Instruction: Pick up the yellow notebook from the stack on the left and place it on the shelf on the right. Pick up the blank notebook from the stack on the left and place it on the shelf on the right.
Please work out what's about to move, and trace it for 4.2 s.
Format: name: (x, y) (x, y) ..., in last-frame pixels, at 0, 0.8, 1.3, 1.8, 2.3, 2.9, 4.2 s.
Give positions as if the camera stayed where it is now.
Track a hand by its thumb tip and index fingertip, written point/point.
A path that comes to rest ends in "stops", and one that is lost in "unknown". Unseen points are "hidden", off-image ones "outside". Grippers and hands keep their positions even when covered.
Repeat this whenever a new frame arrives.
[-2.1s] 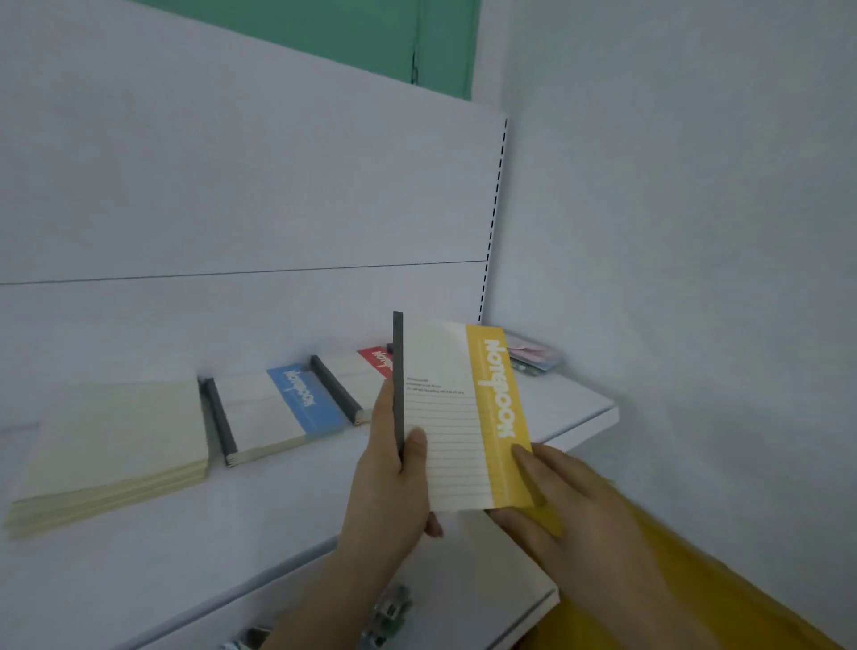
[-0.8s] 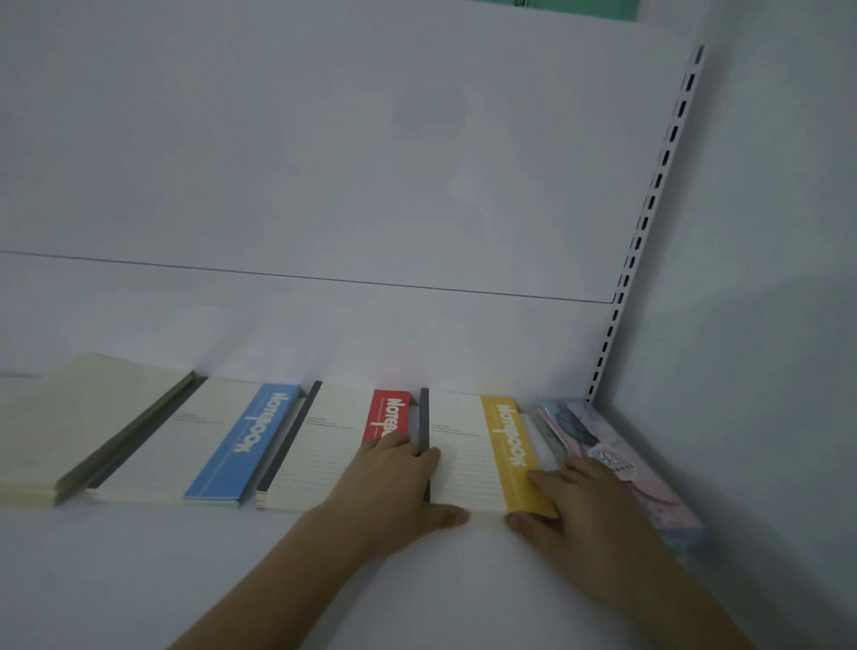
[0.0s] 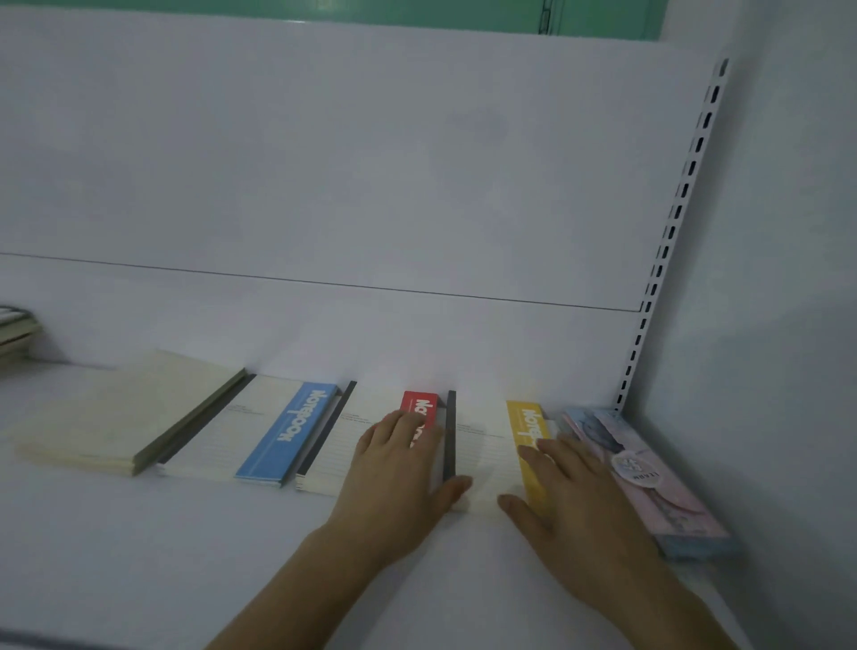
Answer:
left hand: (472, 469)/(443, 410) outside outside outside outside outside outside
right hand: (505, 495)/(522, 463) outside outside outside outside outside outside

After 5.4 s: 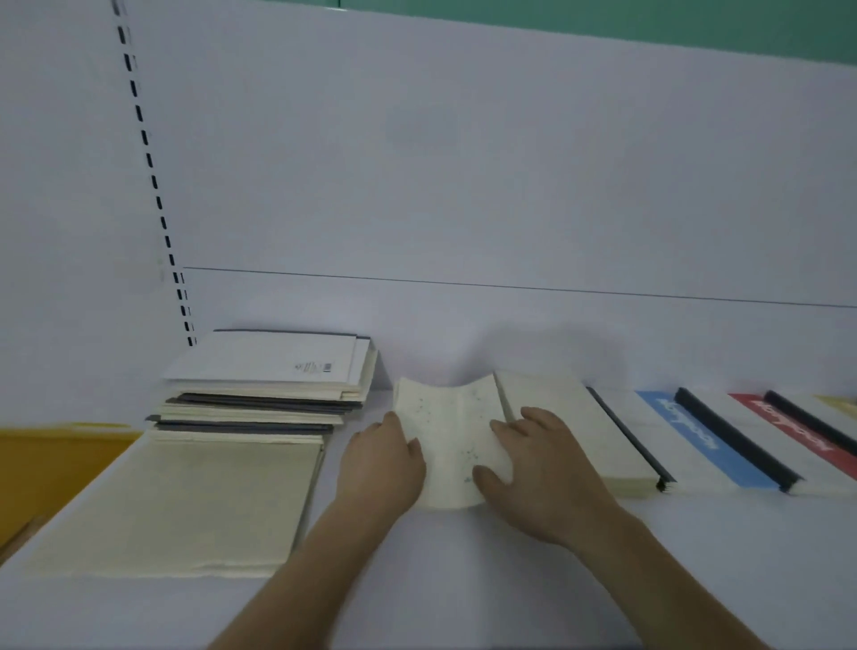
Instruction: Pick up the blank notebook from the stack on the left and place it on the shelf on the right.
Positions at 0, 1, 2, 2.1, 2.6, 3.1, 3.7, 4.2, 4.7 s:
blank cream notebook: (183, 507) (183, 507) (183, 507) (183, 507) (172, 506) (174, 437) (124, 441) (60, 402) (122, 434)
blank cream notebook: hidden hidden hidden hidden hidden (97, 574) (177, 565) (212, 503) (86, 402)
left hand: (408, 429)/(399, 432) (435, 483)/(404, 440) (317, 464)/(308, 453) (261, 482)/(248, 454) (89, 570)/(157, 526) (80, 468)/(133, 422) (26, 454)/(49, 421) outside (75, 437)/(94, 404)
right hand: (474, 461)/(490, 419) (473, 480)/(473, 456) (355, 516)/(362, 474) (279, 544)/(303, 477) (214, 568)/(225, 519) (199, 501)/(230, 450) (204, 586)/(227, 534) (288, 504)/(298, 496) (136, 527)/(162, 465)

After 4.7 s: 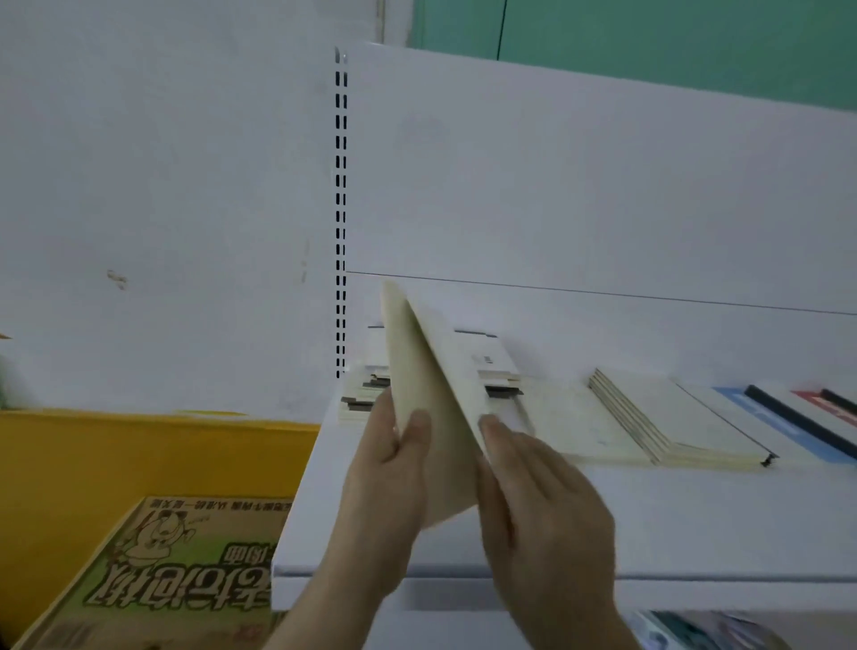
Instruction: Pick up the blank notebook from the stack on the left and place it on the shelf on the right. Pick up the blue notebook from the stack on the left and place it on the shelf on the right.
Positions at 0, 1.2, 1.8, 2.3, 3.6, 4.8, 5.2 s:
blank cream notebook: (455, 373) (602, 406) (584, 413) stops
blue-striped notebook: (475, 352) (475, 352) (475, 352) (475, 352) (453, 343) (390, 337) (398, 334)
blue-striped notebook: hidden hidden hidden hidden hidden (473, 354) (531, 287)
left hand: (416, 401)/(424, 377) (566, 394)/(546, 391) (578, 407)/(536, 400) (590, 456)/(549, 396) (436, 369)/(418, 337) (358, 374)/(345, 341) (368, 372)/(359, 340)
right hand: (487, 464)/(492, 421) (648, 415)/(647, 390) (626, 426)/(607, 411) (626, 451)/(599, 409) (503, 364)/(496, 368) (494, 366)/(493, 376) (589, 300)/(579, 320)

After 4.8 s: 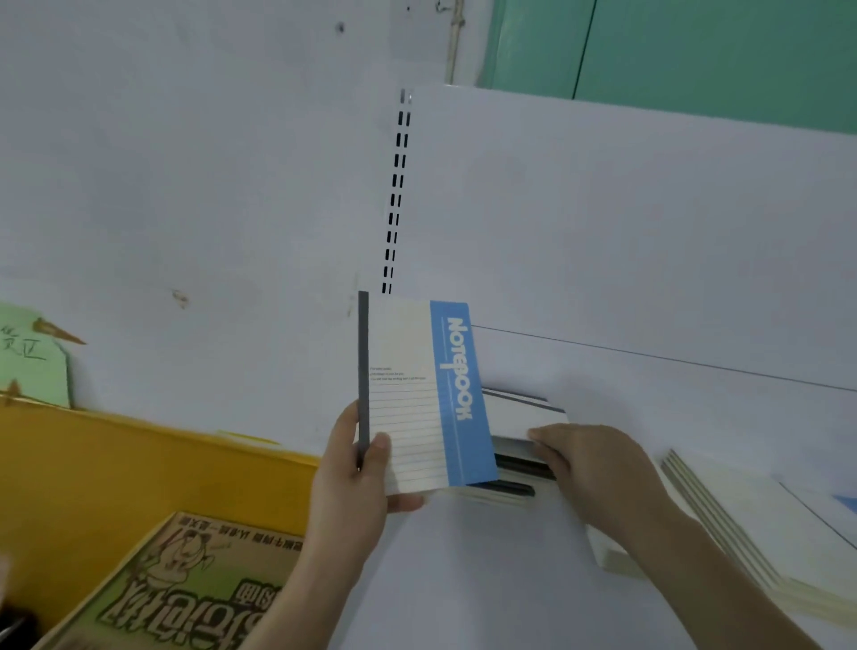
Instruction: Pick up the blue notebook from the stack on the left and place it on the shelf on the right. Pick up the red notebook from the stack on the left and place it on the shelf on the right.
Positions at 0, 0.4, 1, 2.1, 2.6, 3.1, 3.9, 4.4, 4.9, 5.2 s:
blue-striped notebook: (423, 393) (432, 391) (644, 343) hidden hidden hidden hidden hidden hidden hidden
blue-striped notebook: (518, 422) (596, 355) (656, 482) outside outside (854, 557) (844, 554) (850, 530) stops
left hand: (382, 433)/(373, 393) (394, 431)/(388, 393) (607, 491)/(600, 448) outside outside outside outside outside outside/(768, 591) (691, 637)/(612, 541)
right hand: (542, 440)/(541, 450) (672, 380)/(657, 402) (768, 534)/(740, 542) outside outside outside outside outside outside outside/(702, 558)

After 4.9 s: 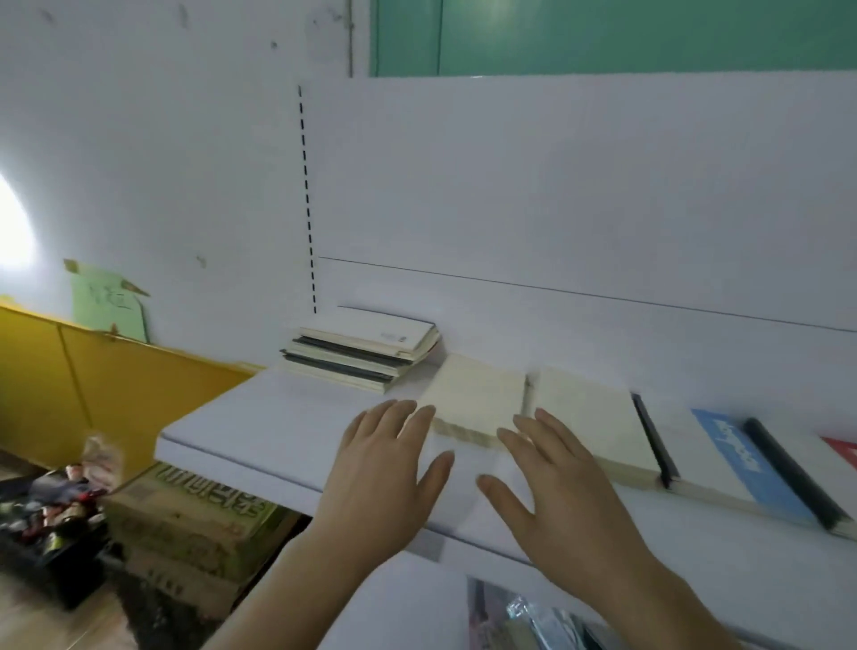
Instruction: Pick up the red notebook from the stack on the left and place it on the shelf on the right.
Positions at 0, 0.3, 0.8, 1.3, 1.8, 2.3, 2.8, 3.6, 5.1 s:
red-striped notebook: (368, 328) (368, 328) (368, 328) (364, 332) (378, 276) (347, 316) (334, 316) (344, 304) hidden
red-striped notebook: hidden hidden hidden hidden (305, 306) (305, 306) (329, 307) (340, 237) outside
left hand: (452, 446)/(434, 404) (348, 410)/(336, 368) (342, 356)/(335, 326) (324, 342)/(330, 337) (317, 303)/(315, 277) (284, 313)/(286, 294) (274, 314)/(275, 298) (285, 304)/(286, 284) (756, 512)/(762, 438)
right hand: (490, 474)/(494, 419) (381, 422)/(405, 387) (365, 347)/(385, 324) (359, 337)/(371, 349) (363, 275)/(366, 288) (360, 332)/(387, 311) (342, 334)/(361, 348) (400, 258)/(404, 276) outside

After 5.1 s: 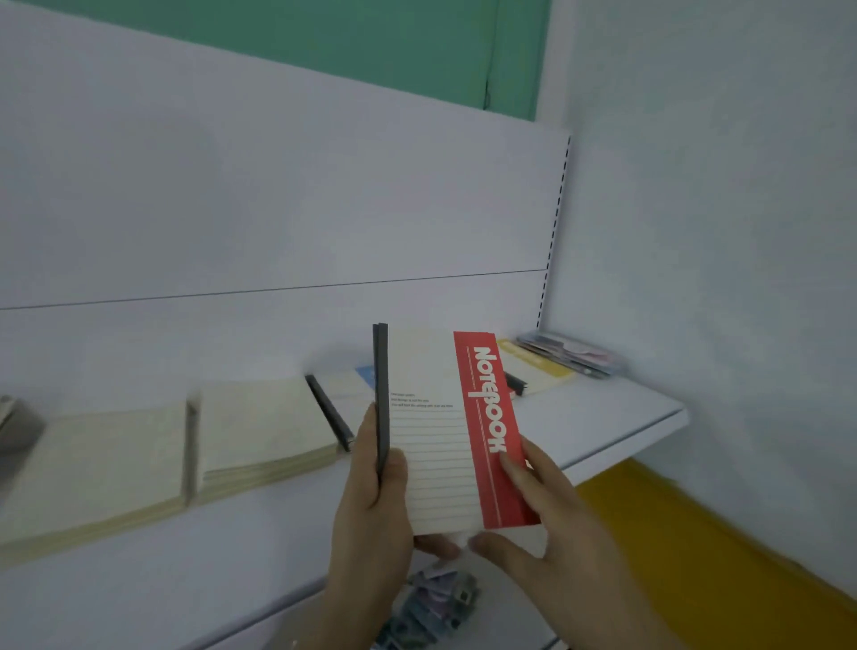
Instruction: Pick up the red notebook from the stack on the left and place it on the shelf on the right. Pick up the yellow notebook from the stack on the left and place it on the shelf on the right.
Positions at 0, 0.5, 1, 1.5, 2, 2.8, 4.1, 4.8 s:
red-striped notebook: (451, 429) (511, 356) (490, 359) (491, 360) (500, 357) (510, 369) hidden hidden
left hand: (400, 445)/(388, 386) (498, 384)/(460, 342) (494, 400)/(443, 385) (473, 408)/(434, 393) (479, 398)/(440, 366) (349, 462)/(281, 439) outside outside
right hand: (469, 530)/(499, 429) (529, 419)/(541, 359) (497, 397)/(487, 362) (495, 396)/(479, 370) (502, 391)/(486, 361) (410, 458)/(379, 392) outside outside

